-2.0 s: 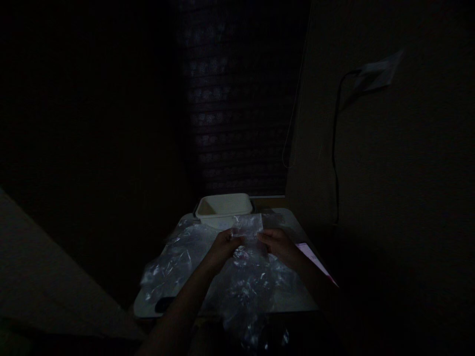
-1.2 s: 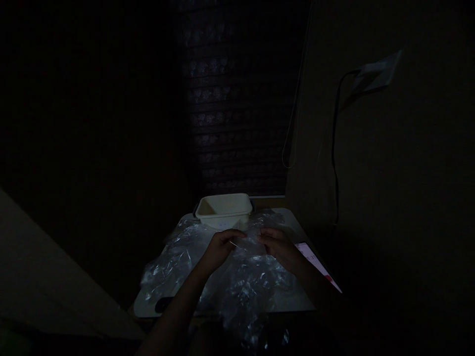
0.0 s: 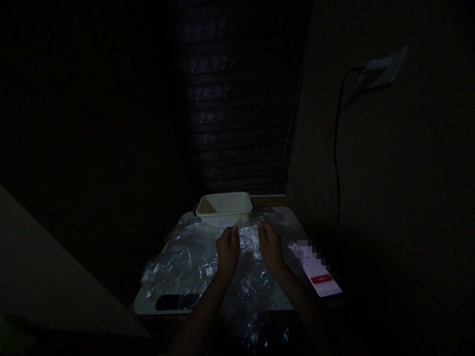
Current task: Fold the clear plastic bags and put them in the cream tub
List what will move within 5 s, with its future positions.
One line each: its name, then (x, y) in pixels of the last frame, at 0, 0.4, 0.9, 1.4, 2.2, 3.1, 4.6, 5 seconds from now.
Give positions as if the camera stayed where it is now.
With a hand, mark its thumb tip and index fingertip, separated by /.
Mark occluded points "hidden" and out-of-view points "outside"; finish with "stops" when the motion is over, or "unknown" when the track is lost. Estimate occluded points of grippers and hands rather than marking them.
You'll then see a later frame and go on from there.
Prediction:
small folded clear plastic bag: (249, 238) (249, 236) (251, 239) (249, 231) (246, 235) (245, 239) (222, 199) (222, 208)
left hand: (236, 229)/(239, 239) (236, 229)/(240, 235) (246, 233)/(246, 236) (242, 232)/(243, 237) (237, 226)/(240, 231) (235, 227)/(239, 236) unknown
right hand: (260, 226)/(257, 233) (261, 226)/(256, 229) (251, 224)/(249, 230) (258, 222)/(261, 235) (254, 225)/(254, 237) (252, 226)/(255, 238) (224, 196)/(226, 199) (222, 205)/(224, 205)

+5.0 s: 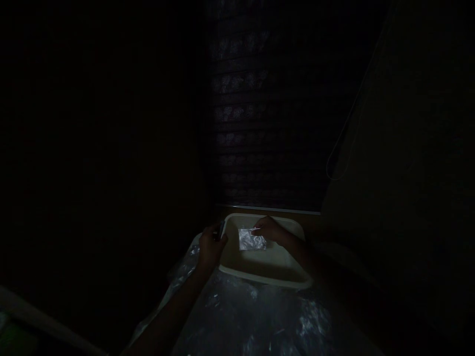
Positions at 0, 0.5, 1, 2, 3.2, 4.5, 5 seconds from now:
small folded clear plastic bag: (252, 239) (251, 255) (250, 257) hidden hidden hidden hidden
cream plastic tub: (263, 251) (267, 254) (266, 251) (267, 246) (295, 294) stops
large clear plastic bag: (260, 328) (260, 328) (260, 328) (260, 328) (287, 349) (293, 318) (289, 315)
left hand: (224, 235)/(222, 225) (223, 240)/(221, 229) (223, 239)/(221, 228) (227, 229)/(224, 220) (272, 280)/(273, 286) outside outside
right hand: (252, 234)/(256, 235) (242, 253)/(247, 251) (248, 254)/(244, 248) (315, 269)/(300, 263) (361, 296)/(344, 292) (366, 312)/(343, 298) outside

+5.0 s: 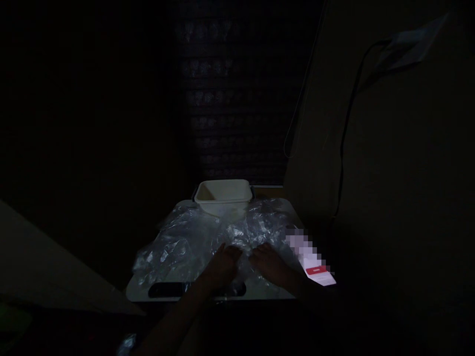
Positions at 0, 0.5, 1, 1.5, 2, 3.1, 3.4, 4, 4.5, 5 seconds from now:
large clear plastic bag: (246, 245) (244, 229) (242, 238) (244, 238) (248, 239) (246, 241) (250, 241) (240, 239) stops
left hand: (236, 267)/(244, 254) (216, 209)/(227, 202) (216, 238)/(220, 224) (221, 253)/(227, 241) (239, 259)/(242, 250) (217, 248)/(225, 237) (235, 251)/(241, 241) (242, 237)/(239, 243) (221, 233)/(221, 236) (212, 224)/(212, 223)
right hand: (256, 266)/(251, 264) (276, 197)/(270, 194) unknown

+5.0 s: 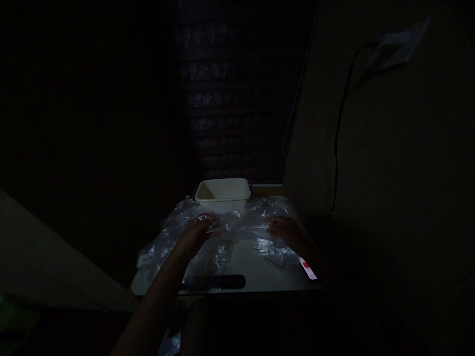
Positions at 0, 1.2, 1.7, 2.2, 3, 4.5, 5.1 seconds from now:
large clear plastic bag: (241, 239) (253, 266) (258, 265) (258, 261) (263, 262) (258, 263) (261, 267)
left hand: (212, 219)/(212, 218) (259, 296)/(261, 286) (249, 282)/(256, 275) (253, 288)/(254, 271) (249, 262)/(242, 244) (265, 299)/(260, 265) (261, 284)/(262, 262)
right hand: (270, 226)/(268, 228) (267, 271)/(257, 268) (269, 260)/(267, 251) (277, 256)/(278, 261) (278, 263)/(276, 262) (269, 256)/(263, 253) (264, 244)/(263, 246)

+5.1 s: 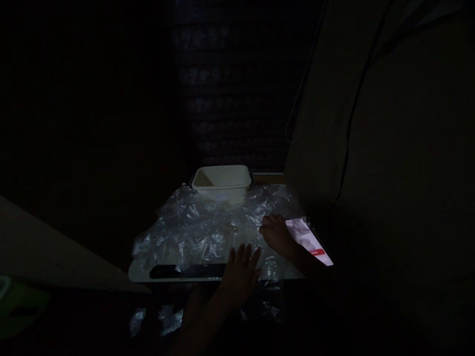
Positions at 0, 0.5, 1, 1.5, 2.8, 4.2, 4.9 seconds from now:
left hand: (259, 273)/(261, 252) (261, 272)/(259, 250) (264, 266)/(259, 247) (276, 305)/(272, 272) (238, 292)/(243, 290) (246, 273)/(243, 251) (237, 278)/(251, 258)
right hand: (264, 233)/(263, 235) (281, 219)/(276, 216) (284, 277)/(286, 286) (282, 260)/(279, 262) (261, 258)/(255, 256) (254, 252)/(247, 242) (280, 255)/(268, 246)

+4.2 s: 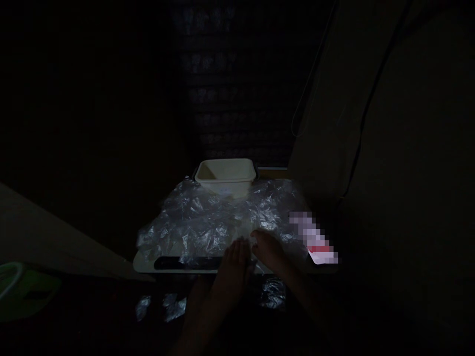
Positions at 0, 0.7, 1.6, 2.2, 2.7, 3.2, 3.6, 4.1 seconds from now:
large clear plastic bag: (261, 258) (264, 257) (260, 261) (258, 265) (256, 260) (254, 253) stops
left hand: (250, 266)/(247, 245) (241, 271)/(255, 252) (236, 281)/(248, 268) unknown
right hand: (257, 246)/(250, 236) (284, 250)/(272, 241) (285, 282)/(272, 275) (281, 273)/(274, 269) (279, 264)/(279, 275) (276, 263)/(273, 258) (272, 253)/(268, 241) (273, 252)/(267, 246)

